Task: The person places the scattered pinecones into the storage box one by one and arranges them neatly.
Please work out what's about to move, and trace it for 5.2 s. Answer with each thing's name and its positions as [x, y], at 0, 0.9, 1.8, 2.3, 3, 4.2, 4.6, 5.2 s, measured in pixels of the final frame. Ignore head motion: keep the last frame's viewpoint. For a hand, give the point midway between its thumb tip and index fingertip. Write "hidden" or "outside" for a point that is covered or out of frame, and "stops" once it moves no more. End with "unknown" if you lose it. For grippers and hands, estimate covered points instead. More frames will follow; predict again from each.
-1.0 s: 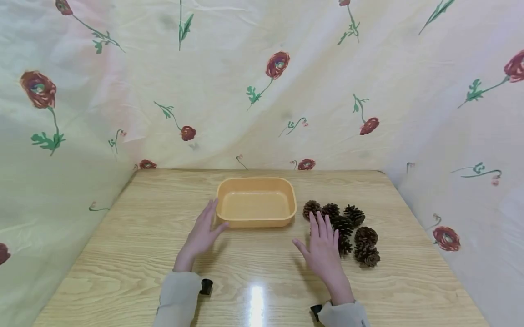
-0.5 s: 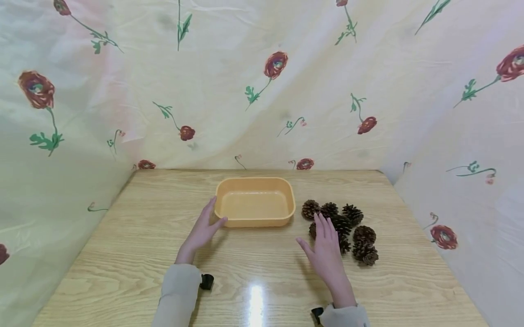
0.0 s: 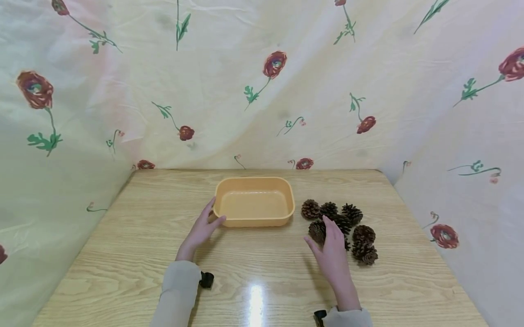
orange plastic storage box: [254, 202] [254, 202] [254, 202] [253, 207] [252, 206] [252, 216] [252, 223] [252, 232]
dark pinecone with grey base: [318, 232] [319, 233] [319, 232] [318, 233] [319, 231] [313, 227] [312, 227] [307, 227]
left hand: [228, 206] [227, 204] [228, 204] [226, 209] [225, 209] [223, 219] [224, 226] [223, 235]

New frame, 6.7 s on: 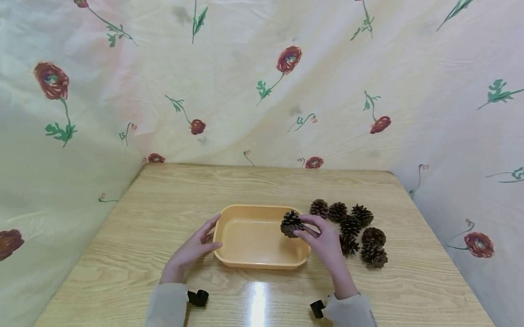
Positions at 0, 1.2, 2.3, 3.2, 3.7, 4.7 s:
dark pinecone with grey base: [292, 224] [262, 228] [245, 224] [241, 225] stops
right hand: [305, 225] [274, 228] [258, 224] [253, 226] [251, 227] [255, 221]

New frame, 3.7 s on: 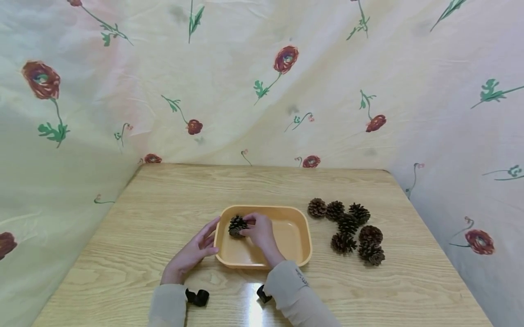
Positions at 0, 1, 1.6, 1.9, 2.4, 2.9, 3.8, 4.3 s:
right hand: [250, 227] [254, 221] [268, 223] [273, 224] [285, 228] [302, 232] [341, 240] [366, 240]

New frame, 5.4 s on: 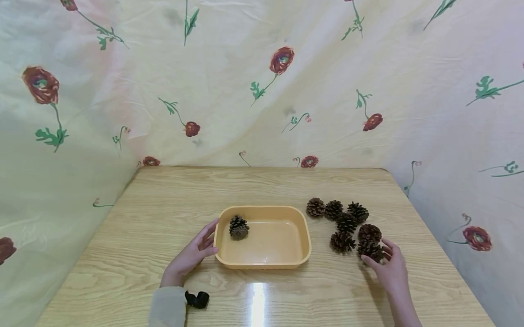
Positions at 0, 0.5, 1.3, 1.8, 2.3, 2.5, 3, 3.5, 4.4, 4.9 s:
brown pinecone: [371, 252] [371, 252] [365, 246] [363, 244] [359, 245] [357, 246] [348, 243] [337, 237] [308, 229] [296, 225]
right hand: [383, 247] [383, 250] [380, 246] [376, 243] [372, 245] [370, 244] [359, 241] [349, 236] [320, 229] [308, 226]

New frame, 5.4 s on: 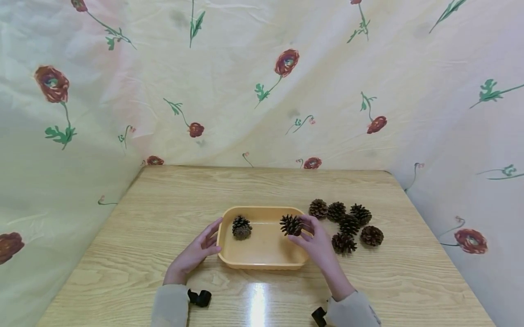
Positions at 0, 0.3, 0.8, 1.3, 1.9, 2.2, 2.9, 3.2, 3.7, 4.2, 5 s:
brown pinecone: [292, 225] [285, 225] [276, 224] [269, 223] [263, 223] [260, 223] [256, 223] stops
right hand: [303, 226] [296, 225] [285, 224] [279, 224] [273, 223] [270, 224] [268, 223] [271, 221] [282, 219] [289, 220] [310, 224]

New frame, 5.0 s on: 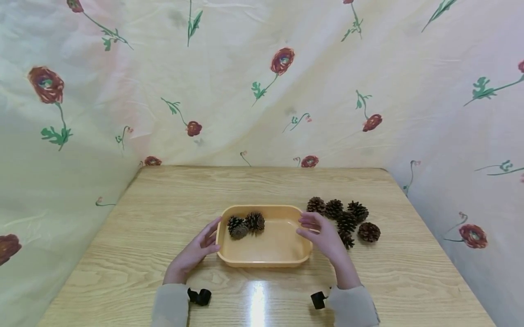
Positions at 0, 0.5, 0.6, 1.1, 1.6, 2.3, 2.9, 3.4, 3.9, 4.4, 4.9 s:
dark brown pinecone: [346, 240] [346, 240] [346, 240] [346, 240] [346, 240] [341, 241] [342, 242] [342, 238] [339, 234] [336, 230] [333, 230]
right hand: [308, 222] [328, 220] [333, 220] [348, 225] [353, 233] [353, 239] [355, 240] [356, 237] [354, 233] [350, 231] [346, 229]

